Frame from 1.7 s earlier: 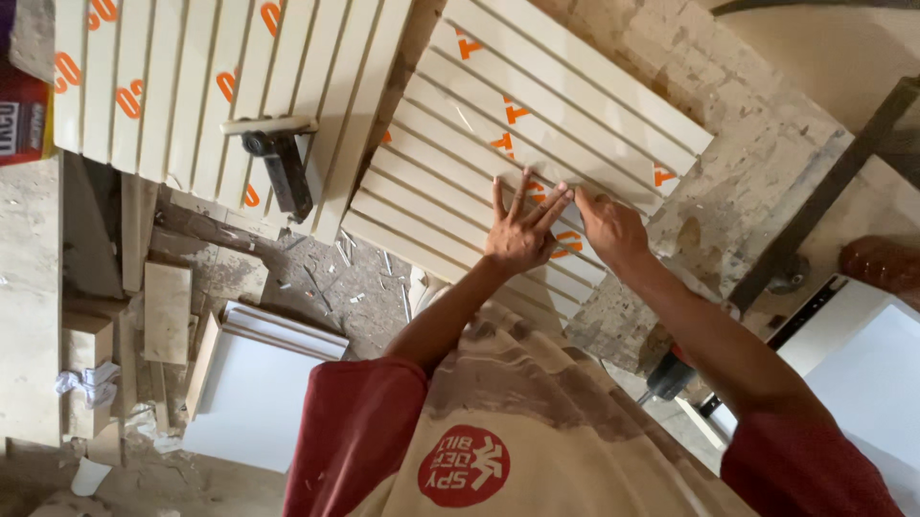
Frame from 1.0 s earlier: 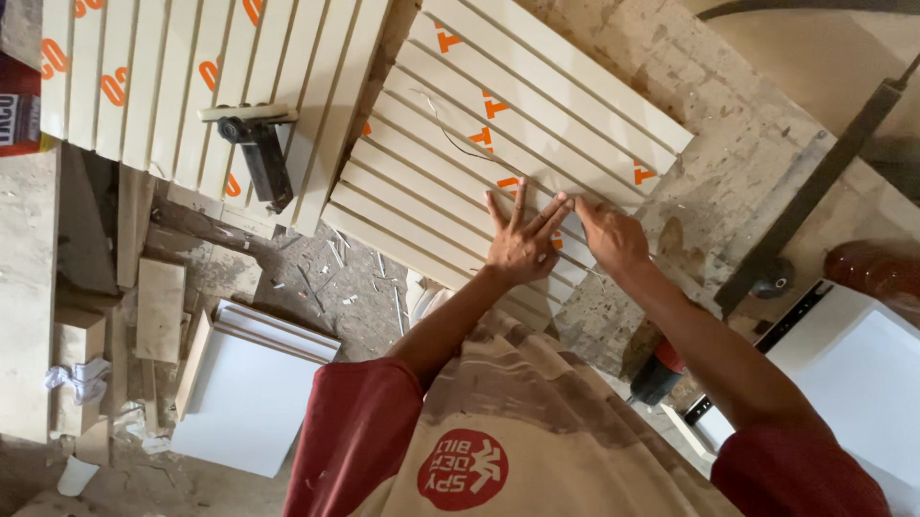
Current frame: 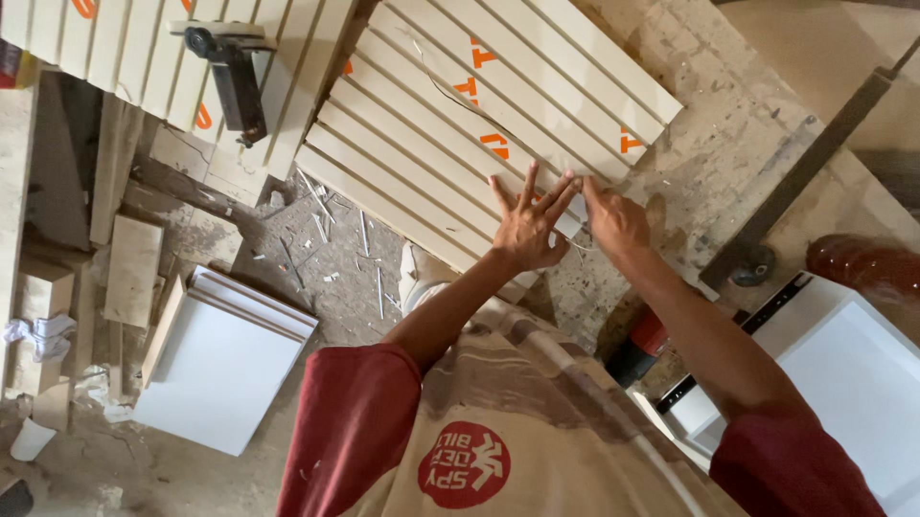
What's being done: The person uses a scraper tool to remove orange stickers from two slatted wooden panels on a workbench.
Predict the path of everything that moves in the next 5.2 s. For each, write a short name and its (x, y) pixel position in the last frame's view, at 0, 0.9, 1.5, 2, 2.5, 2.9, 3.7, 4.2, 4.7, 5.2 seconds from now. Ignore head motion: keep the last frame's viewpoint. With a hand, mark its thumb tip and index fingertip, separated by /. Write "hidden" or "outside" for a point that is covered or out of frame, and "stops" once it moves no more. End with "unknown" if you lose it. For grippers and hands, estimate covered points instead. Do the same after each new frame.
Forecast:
metal try square used as a scraper: (632, 241) (655, 255) (690, 269) (631, 291) (583, 279) (600, 276) (647, 264) (673, 220) (667, 228) (634, 255)
left hand: (555, 245)/(579, 179) (571, 261)/(597, 197) (564, 225)/(585, 174) (493, 174)/(495, 176) (518, 345)/(519, 350) (464, 221)/(472, 157) (576, 245)/(585, 193) (579, 236)/(586, 188) (566, 247)/(579, 200) (526, 232)/(527, 202)
right hand: (592, 200)/(586, 181) (613, 218)/(605, 203) (623, 219)/(631, 203) (636, 261)/(637, 256) (600, 243)/(608, 240) (606, 225)/(629, 226) (614, 220)/(615, 211) (596, 201)/(612, 203) (587, 198)/(607, 213) (581, 211)/(587, 207)

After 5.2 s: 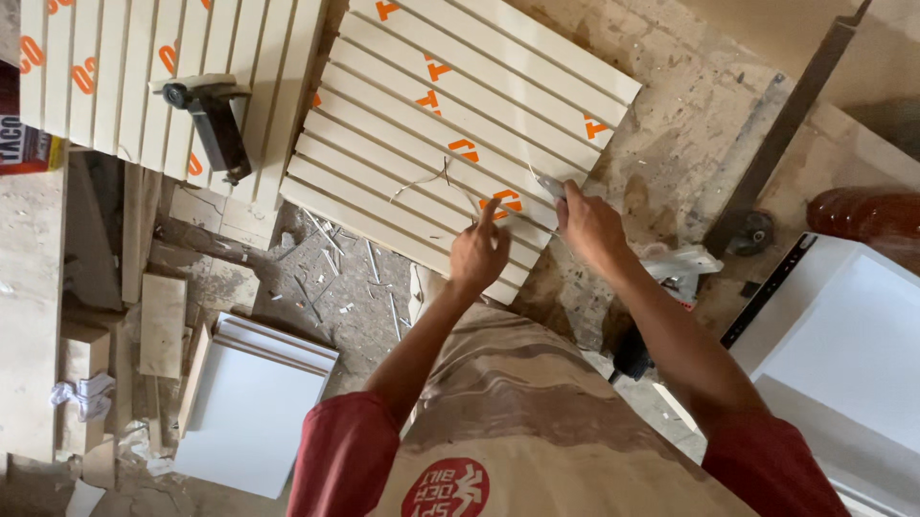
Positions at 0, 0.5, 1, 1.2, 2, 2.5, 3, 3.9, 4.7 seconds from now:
metal try square used as a scraper: (618, 241) (608, 247) (615, 239) (612, 235) (609, 233) (609, 237) (608, 236) (493, 163) (428, 97)
left hand: (506, 232)/(504, 203) (505, 189)/(513, 196) (532, 216)/(524, 174) (532, 219)/(524, 174) (534, 221)/(525, 176) (534, 221)/(525, 176) (534, 221)/(525, 177) (403, 174)/(389, 163) (376, 110)/(340, 53)
right hand: (558, 205)/(565, 201) (552, 212)/(559, 202) (561, 195)/(563, 187) (561, 197)/(564, 177) (558, 192)/(554, 172) (561, 193)/(558, 178) (559, 193)/(558, 178) (429, 127)/(430, 116) (363, 70)/(376, 76)

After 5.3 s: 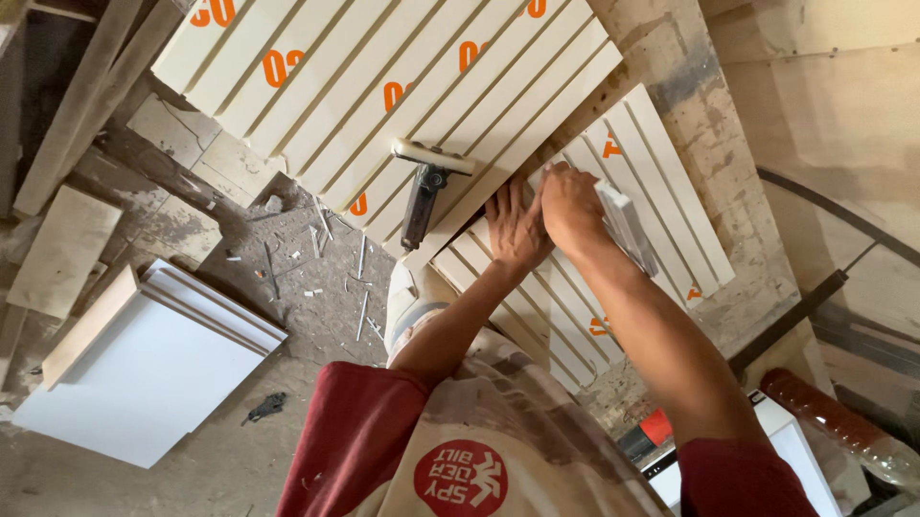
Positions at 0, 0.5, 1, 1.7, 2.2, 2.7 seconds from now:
metal try square used as a scraper: (607, 213) (611, 165) (687, 362) (659, 225) (651, 221) (655, 238)
left hand: (557, 224)/(550, 172) (544, 221)/(537, 173) (596, 325)/(605, 315) (563, 200)/(558, 168) (566, 198)/(565, 143) (566, 202)/(580, 155)
right hand: (549, 171)/(553, 184) (559, 160)/(561, 174) (701, 311)/(694, 309) (601, 187)/(600, 176) (594, 177)/(590, 169) (598, 188)/(592, 178)

